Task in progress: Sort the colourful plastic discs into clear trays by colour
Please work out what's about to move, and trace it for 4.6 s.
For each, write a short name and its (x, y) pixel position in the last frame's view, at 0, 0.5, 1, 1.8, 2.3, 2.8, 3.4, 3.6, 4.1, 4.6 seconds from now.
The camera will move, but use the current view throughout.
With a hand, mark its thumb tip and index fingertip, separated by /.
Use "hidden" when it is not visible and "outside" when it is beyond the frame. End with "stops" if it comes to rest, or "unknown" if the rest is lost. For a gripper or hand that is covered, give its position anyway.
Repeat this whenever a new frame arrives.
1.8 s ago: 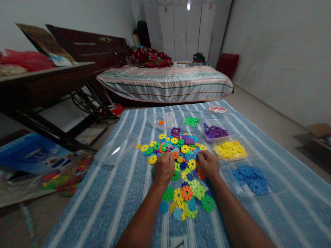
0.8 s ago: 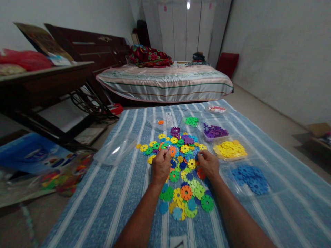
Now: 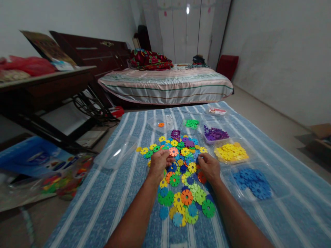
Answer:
orange plastic disc: (174, 152) (165, 126) (165, 126) (165, 126) (165, 126) (165, 126) (165, 126) (165, 126) (165, 126) hidden
orange plastic disc: (187, 197) (187, 197) (187, 197) (187, 197) (187, 197) (187, 197) (187, 197) (186, 193) (172, 140) (165, 124)
left hand: (170, 153)/(170, 155) (164, 131)/(162, 131) (175, 146)/(175, 146) (180, 157)/(182, 159) (192, 172)/(193, 164) (191, 181)/(191, 175) (189, 201)/(187, 194) (188, 192)/(185, 194) (171, 136)/(168, 139) (185, 151)/(183, 153)

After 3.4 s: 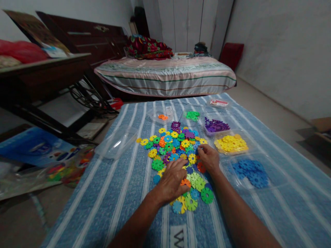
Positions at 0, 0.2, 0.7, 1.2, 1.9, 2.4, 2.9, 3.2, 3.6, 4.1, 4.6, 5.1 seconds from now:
orange plastic disc: (185, 185) (185, 182) (172, 132) (164, 116) hidden hidden hidden hidden hidden hidden hidden hidden
orange plastic disc: (202, 167) (202, 167) (202, 167) (202, 167) (202, 166) (195, 161) (165, 116) (164, 116) hidden hidden hidden hidden
orange plastic disc: (172, 175) (172, 175) (172, 175) (172, 175) (172, 175) (172, 175) (172, 175) (172, 175) (172, 175) (173, 175) (176, 174) (163, 118)
left hand: (188, 189)/(186, 183) (187, 181)/(184, 183) (170, 128)/(167, 131) (184, 143)/(183, 145) (201, 169)/(199, 165) (195, 160)/(192, 164) (165, 119)/(163, 122) (178, 142)/(177, 144) (172, 165)/(173, 168) (172, 178)/(172, 178) (178, 171)/(169, 176) (162, 120)/(159, 122)

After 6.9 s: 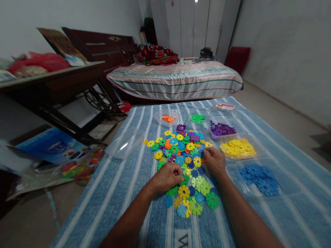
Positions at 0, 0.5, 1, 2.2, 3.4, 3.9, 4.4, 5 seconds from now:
green plastic disc: (182, 176) (194, 125) hidden hidden hidden hidden hidden hidden
dark blue plastic disc: hidden hidden (179, 177) (179, 177) (178, 176) (179, 174) (231, 156) hidden
left hand: (183, 181)/(180, 181) (193, 121)/(189, 122) (172, 170)/(170, 173) (168, 169)/(168, 171) stops
right hand: (205, 151)/(203, 152) (205, 151)/(202, 152) (206, 151)/(203, 152) (182, 171)/(185, 171) (179, 175)/(183, 175) (184, 172)/(185, 176) (238, 161)/(239, 164) (181, 174)/(179, 164)

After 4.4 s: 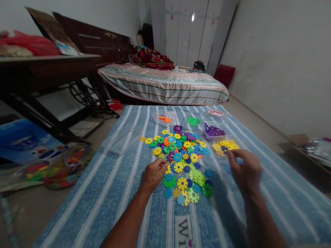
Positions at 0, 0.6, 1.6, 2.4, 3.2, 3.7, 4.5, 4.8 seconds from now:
left hand: (167, 165)/(167, 167) (167, 165)/(167, 167) (171, 160)/(168, 161) (170, 158)/(169, 160) (172, 160)/(170, 160) (172, 161)/(171, 161) (173, 155)/(170, 155) (172, 154)/(170, 154)
right hand: (230, 152)/(230, 156) (179, 168)/(178, 159) (178, 162)/(180, 166) (179, 162)/(179, 165) (177, 163)/(177, 160) (175, 165)/(178, 159) (180, 160)/(179, 161) (180, 158)/(180, 160)

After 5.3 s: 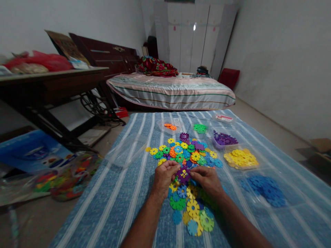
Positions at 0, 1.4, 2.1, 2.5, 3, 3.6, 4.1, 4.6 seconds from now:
purple window-shaped piece: (184, 174) (185, 172) (193, 164) (197, 158) (198, 149) (212, 134) (221, 136) hidden
left hand: (181, 165)/(178, 167) (181, 167)/(178, 166) (178, 164)/(176, 165) (168, 160)/(166, 161) (169, 159)/(167, 162) stops
right hand: (190, 173)/(189, 175) (191, 172)/(191, 175) (199, 164)/(199, 167) (202, 160)/(202, 163) (202, 153)/(204, 156) (212, 140)/(213, 143) (201, 149)/(201, 151) (202, 151)/(200, 151)

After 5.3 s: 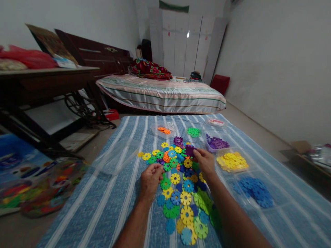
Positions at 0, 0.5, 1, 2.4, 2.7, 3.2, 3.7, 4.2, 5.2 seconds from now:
solid purple square piece: (190, 150) (185, 162) (173, 169) (172, 171) (172, 171) (172, 172) (172, 176) (173, 176) (195, 151)
right hand: (193, 150)/(191, 152) (188, 160)/(188, 161) (179, 175)/(175, 173) (177, 178)/(175, 173) (177, 178)/(175, 173) (177, 179)/(175, 175) (177, 174)/(179, 169) (178, 173)/(177, 172) (199, 153)/(200, 153)

